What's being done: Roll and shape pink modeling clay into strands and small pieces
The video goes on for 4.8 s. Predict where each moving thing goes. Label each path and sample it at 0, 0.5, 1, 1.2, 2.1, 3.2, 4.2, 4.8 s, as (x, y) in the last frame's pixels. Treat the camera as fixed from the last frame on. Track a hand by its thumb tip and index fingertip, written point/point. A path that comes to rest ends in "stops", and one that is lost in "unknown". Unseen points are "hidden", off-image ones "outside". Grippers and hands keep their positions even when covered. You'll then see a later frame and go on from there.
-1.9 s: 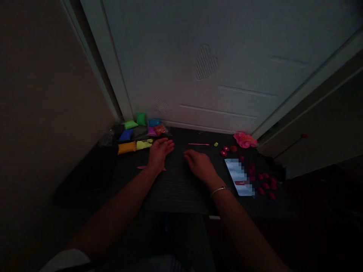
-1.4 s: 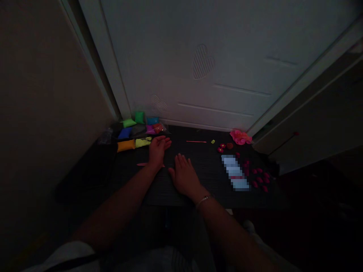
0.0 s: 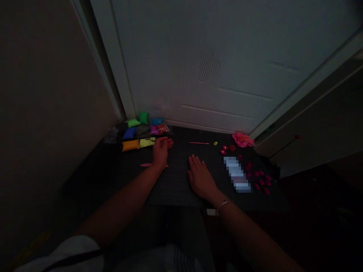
right hand: (186, 170)/(187, 158) (182, 169)/(185, 156) (176, 158)/(182, 146) (178, 178)/(184, 163) (175, 156)/(182, 146) (173, 158)/(181, 147) (186, 149)/(191, 141) (171, 157)/(178, 146)

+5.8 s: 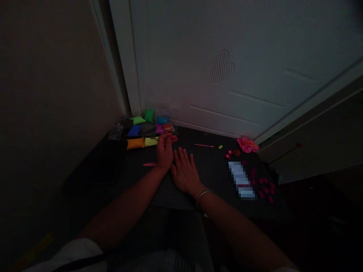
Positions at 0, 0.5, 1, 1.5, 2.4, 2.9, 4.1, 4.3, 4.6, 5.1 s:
pink modeling clay: hidden hidden hidden hidden (192, 173) (192, 172) (201, 164) (199, 163) (198, 165) (198, 173)
left hand: (169, 137)/(172, 136) (168, 137)/(170, 136) (168, 136)/(169, 135) (167, 136)/(169, 135) (191, 178)/(189, 173) (191, 172)/(189, 171) (198, 171)/(201, 165) (197, 178)/(197, 165) (195, 175)/(197, 163) (196, 183)/(197, 170)
right hand: (172, 166)/(175, 152) (171, 169)/(172, 155) (171, 170)/(171, 155) (171, 174)/(171, 158) (193, 176)/(193, 173) (193, 172)/(193, 171) (203, 163)/(204, 166) (202, 165)/(199, 160) (200, 167)/(199, 167) (204, 175)/(203, 174)

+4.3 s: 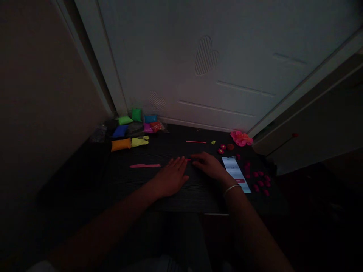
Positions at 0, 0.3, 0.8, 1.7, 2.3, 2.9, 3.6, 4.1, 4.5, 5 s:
pink modeling clay: (189, 160) (188, 163) (189, 171) (190, 170) (190, 170) (187, 170) (180, 156) (178, 144) (175, 148) (178, 149)
left hand: (188, 177)/(188, 162) (185, 173)/(188, 161) (187, 183)/(188, 168) (185, 184)/(190, 171) (185, 184)/(190, 171) (184, 182)/(187, 167) (184, 162)/(186, 162) (185, 148)/(184, 149) (184, 153)/(182, 149) (184, 152)/(181, 149)
right hand: (194, 162)/(190, 157) (191, 165)/(190, 164) (195, 173)/(195, 172) (187, 175)/(199, 171) (188, 174)/(200, 172) (189, 170)/(193, 170) (188, 162)/(186, 160) (185, 156)/(183, 151) stops

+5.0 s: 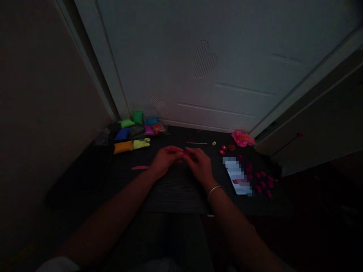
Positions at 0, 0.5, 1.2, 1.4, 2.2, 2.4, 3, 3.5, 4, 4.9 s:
pink modeling clay: (178, 150) (178, 150) (177, 150) (177, 150) (179, 152) (179, 153) (181, 154) (181, 155) (183, 158) (183, 159)
right hand: (185, 156)/(184, 152) (184, 158)/(183, 151) (184, 160)/(180, 155) (185, 159)/(181, 156) (185, 158)/(183, 157) (186, 157)/(183, 157) (184, 159)/(182, 154) (183, 160)/(182, 154) (183, 161)/(181, 157) (181, 163)/(182, 158)

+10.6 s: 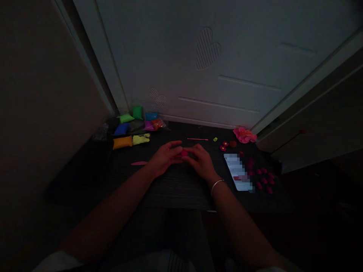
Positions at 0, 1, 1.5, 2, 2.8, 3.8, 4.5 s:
left hand: (184, 151)/(182, 143) (186, 154)/(182, 142) (186, 154)/(187, 150) (185, 153)/(187, 153) (186, 154)/(186, 154) (186, 154)/(185, 153) (183, 150)/(182, 147)

